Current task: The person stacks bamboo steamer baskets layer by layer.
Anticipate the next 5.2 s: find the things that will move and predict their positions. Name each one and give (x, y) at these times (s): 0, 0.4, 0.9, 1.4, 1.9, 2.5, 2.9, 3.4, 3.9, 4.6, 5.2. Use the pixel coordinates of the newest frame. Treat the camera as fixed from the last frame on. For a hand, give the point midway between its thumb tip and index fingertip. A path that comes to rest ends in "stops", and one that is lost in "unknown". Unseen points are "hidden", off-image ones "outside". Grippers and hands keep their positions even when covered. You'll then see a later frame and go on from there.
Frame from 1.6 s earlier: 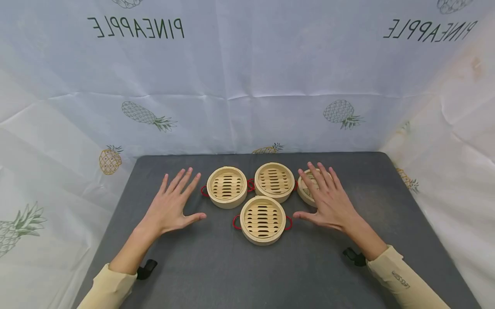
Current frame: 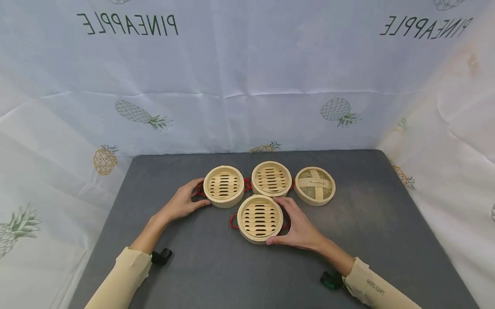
bamboo steamer basket with red handles: (260, 219) (260, 218) (259, 219) (258, 219) (255, 211) (247, 205) (243, 199) (239, 190) (233, 187) (229, 182) (224, 178)
right hand: (268, 221) (265, 222) (264, 222) (263, 221) (259, 214) (251, 207) (248, 201) (246, 192) (239, 189) (235, 183) (230, 178)

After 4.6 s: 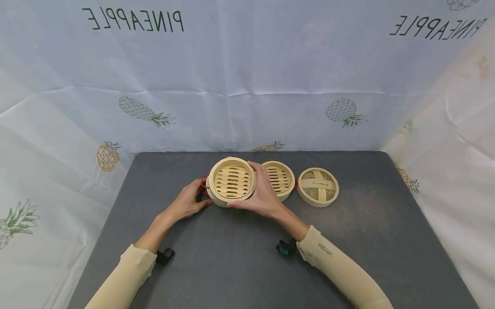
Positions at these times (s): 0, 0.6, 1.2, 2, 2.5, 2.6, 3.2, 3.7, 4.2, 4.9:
right hand: (238, 183) (232, 177) (230, 177) (229, 177) (233, 175) (238, 174) (253, 175) (266, 176) (272, 178) (272, 179)

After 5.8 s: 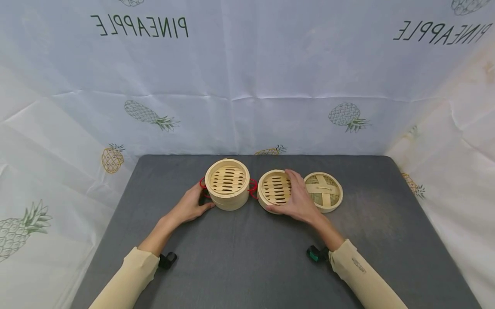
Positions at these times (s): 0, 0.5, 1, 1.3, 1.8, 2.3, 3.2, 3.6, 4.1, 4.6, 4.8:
bamboo steamer basket with red handles: (278, 191) (279, 194) (277, 197) (277, 198) (277, 195) (276, 193) (272, 192) (271, 190) (268, 189) (266, 187) (263, 185)
right hand: (277, 188) (278, 194) (277, 196) (277, 197) (276, 196) (276, 194) (274, 193) (272, 192) (271, 190) (267, 188) (265, 187)

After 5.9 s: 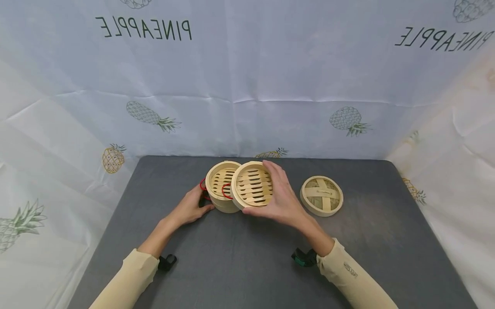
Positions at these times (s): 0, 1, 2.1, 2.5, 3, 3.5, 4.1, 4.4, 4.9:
bamboo steamer basket with red handles: (254, 186) (246, 180) (241, 178) (237, 176) (232, 174) (229, 173) (225, 171) stops
right hand: (253, 185) (246, 178) (240, 176) (236, 174) (231, 172) (228, 170) (223, 169) unknown

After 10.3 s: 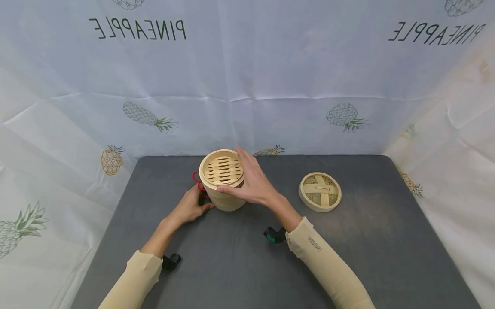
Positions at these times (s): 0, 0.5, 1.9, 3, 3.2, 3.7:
right hand: (227, 165) (245, 173) (293, 185) (320, 186) stops

